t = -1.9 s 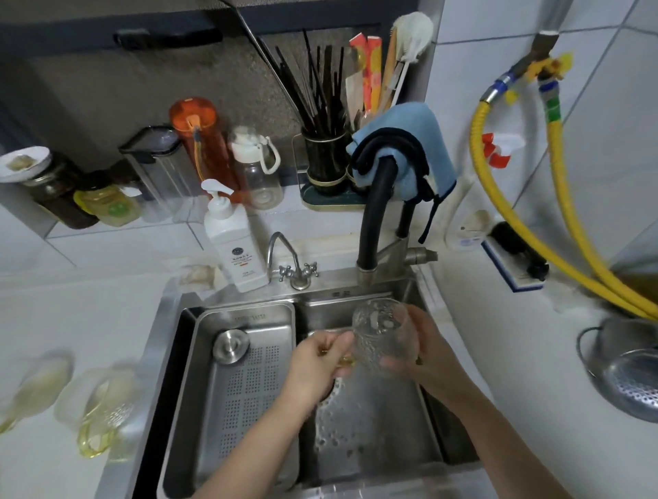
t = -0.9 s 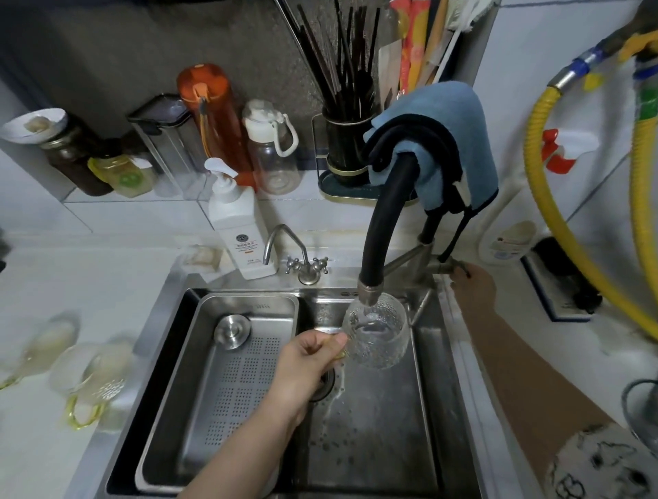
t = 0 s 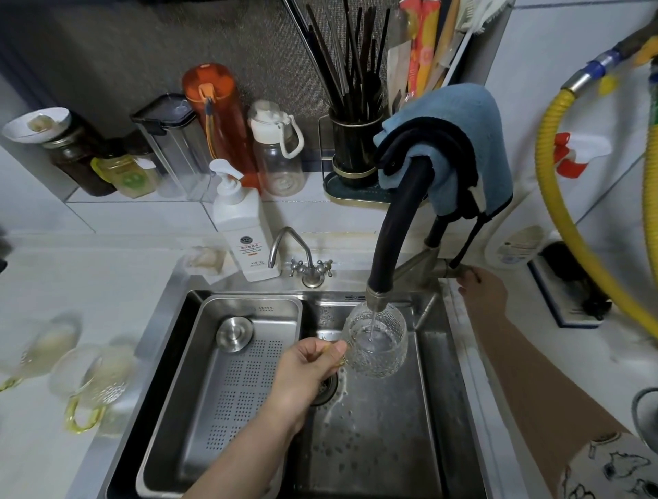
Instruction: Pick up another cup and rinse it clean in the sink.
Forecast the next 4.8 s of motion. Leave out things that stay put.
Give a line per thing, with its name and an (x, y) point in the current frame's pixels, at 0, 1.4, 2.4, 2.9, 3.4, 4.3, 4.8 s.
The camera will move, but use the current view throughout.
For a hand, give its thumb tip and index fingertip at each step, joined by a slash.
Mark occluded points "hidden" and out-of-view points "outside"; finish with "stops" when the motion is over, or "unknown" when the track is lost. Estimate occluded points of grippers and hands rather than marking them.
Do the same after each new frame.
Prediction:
textured glass cup with yellow handle: (374, 340) (358, 360) (377, 350) (370, 357) (353, 363) (341, 327) (356, 324)
left hand: (344, 345)/(343, 354) (341, 364)/(338, 337) (364, 354)/(359, 331) (355, 362)/(352, 339) (346, 354)/(338, 338) (363, 338)/(323, 293) (367, 318)/(342, 288)
right hand: (466, 274)/(457, 275) (350, 375)/(363, 338) (375, 357)/(381, 342) (367, 364)/(375, 341) (360, 368)/(358, 354) (362, 329)/(349, 336) (369, 310)/(353, 310)

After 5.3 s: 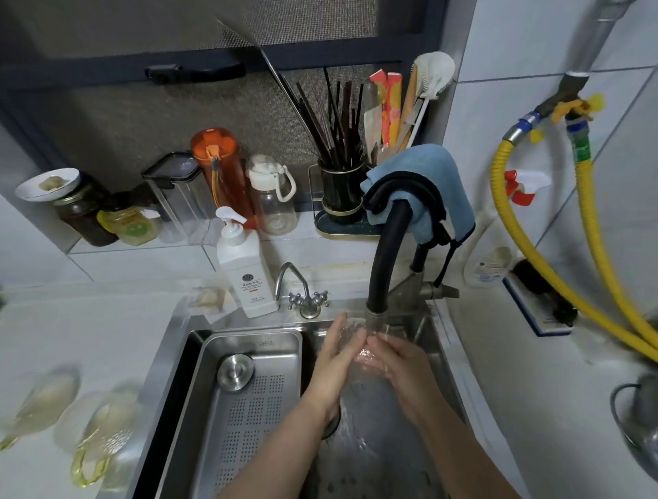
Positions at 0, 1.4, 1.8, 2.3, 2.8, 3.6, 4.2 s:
textured glass cup with yellow handle: (364, 350) (364, 356) (365, 361) (366, 367) (354, 352) (359, 358) (359, 341)
left hand: (372, 332)/(353, 311) (369, 332)/(348, 310) (359, 328)/(349, 317) (364, 338)/(365, 331) (352, 322)/(348, 318) (358, 343)/(344, 321) (345, 315)/(353, 327)
right hand: (370, 338)/(356, 333) (366, 337)/(351, 332) (357, 353)/(348, 357) (357, 332)/(348, 335) (359, 338)/(352, 350) (367, 340)/(354, 337) (348, 363)/(341, 359)

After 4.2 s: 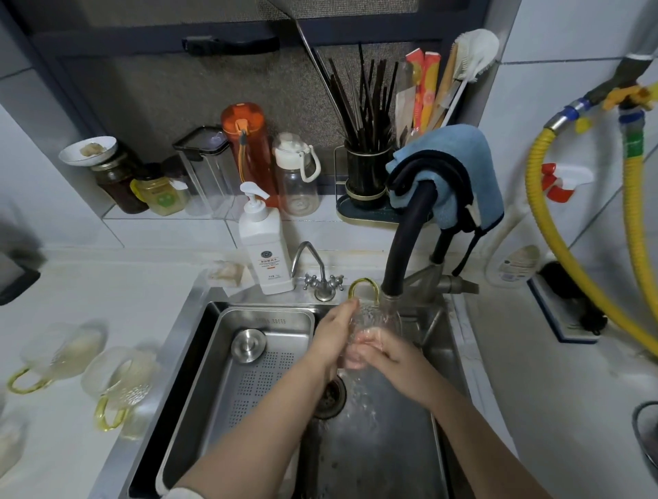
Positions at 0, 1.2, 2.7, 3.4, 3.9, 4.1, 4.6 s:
textured glass cup with yellow handle: (370, 325) (368, 337) (371, 348) (373, 365) (366, 359) (367, 358) (378, 353)
left hand: (358, 298)/(366, 311) (369, 311)/(375, 315) (365, 323)/(371, 329) (361, 345)/(361, 331) (360, 343)/(353, 331) (369, 345)/(353, 331) (387, 334)/(363, 321)
right hand: (358, 345)/(351, 340) (357, 356)/(354, 317) (362, 369)/(385, 317) (364, 382)/(381, 337) (364, 364)/(383, 334) (369, 348)/(382, 325) (393, 330)/(385, 330)

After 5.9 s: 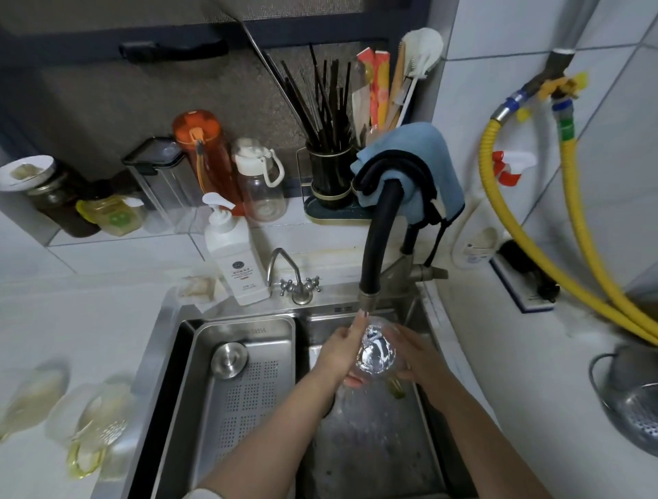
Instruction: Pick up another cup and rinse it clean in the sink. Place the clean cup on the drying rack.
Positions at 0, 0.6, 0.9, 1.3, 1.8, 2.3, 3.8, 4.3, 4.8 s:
textured glass cup with yellow handle: (376, 350) (342, 334) (371, 343) (374, 335) (373, 332) (357, 353) (353, 497) outside outside
left hand: (363, 309)/(360, 329) (366, 344)/(322, 304) (390, 360)/(357, 302) (397, 350)/(367, 303) (396, 342)/(363, 298) (383, 371)/(344, 308) (337, 494)/(323, 446) outside outside
right hand: (375, 330)/(373, 331) (344, 315)/(347, 313) (378, 330)/(373, 326) (421, 302)/(420, 296) (432, 288)/(434, 274) (381, 345)/(386, 332) (369, 488)/(372, 462) outside outside

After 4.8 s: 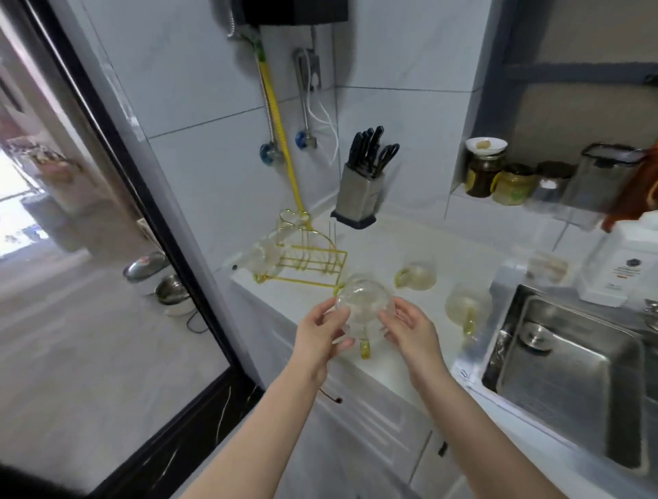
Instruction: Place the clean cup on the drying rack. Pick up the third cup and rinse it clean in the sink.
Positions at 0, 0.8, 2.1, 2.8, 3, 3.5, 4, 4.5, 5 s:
textured glass cup with yellow handle: (363, 307) (289, 254) (285, 259) (288, 259) (288, 259) (288, 259) (288, 259) hidden hidden
clear faceted glass cup with clear handle: (379, 309) (379, 309) (379, 309) (379, 309) (381, 311) (381, 312) (489, 350) outside outside
left hand: (348, 305)/(339, 298) (275, 251)/(271, 257) (275, 264)/(277, 272) (333, 288)/(334, 283) (351, 301)/(357, 293) (360, 302)/(367, 285) (456, 323)/(471, 314) outside outside
right hand: (377, 311)/(384, 298) (299, 252)/(303, 243) (293, 259)/(301, 257) (366, 281)/(372, 271) (372, 303)/(393, 293) (361, 308)/(382, 290) (463, 346)/(508, 325) outside outside

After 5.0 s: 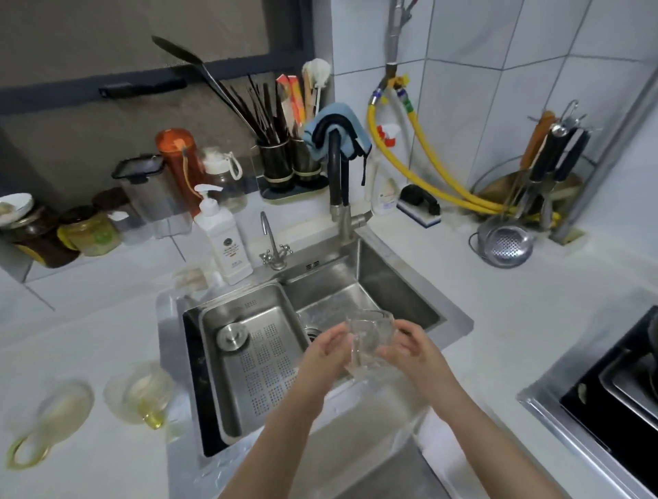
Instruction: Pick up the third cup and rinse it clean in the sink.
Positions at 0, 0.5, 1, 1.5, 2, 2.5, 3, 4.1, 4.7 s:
clear faceted glass cup with clear handle: (369, 341) (345, 308) (342, 290) (344, 271) (345, 243) (342, 240) (342, 244) (337, 253) (349, 246)
metal faucet handle: (361, 218) (361, 218) (361, 218) (361, 218) (361, 218) (364, 213) (360, 219) (366, 201) (366, 201)
left hand: (353, 342)/(356, 332) (333, 305)/(330, 291) (329, 282)/(326, 275) (335, 254)/(334, 265) (336, 251)/(336, 258) (333, 249)/(333, 249) (331, 254)/(333, 253) (324, 260)/(326, 260) (340, 254)/(333, 245)
right hand: (376, 348)/(387, 324) (358, 300)/(360, 287) (354, 275)/(350, 279) (352, 277)/(349, 271) (353, 256)/(354, 236) (365, 215)/(366, 216) (369, 215)/(364, 217) (353, 247)/(344, 235) (347, 250)/(342, 236)

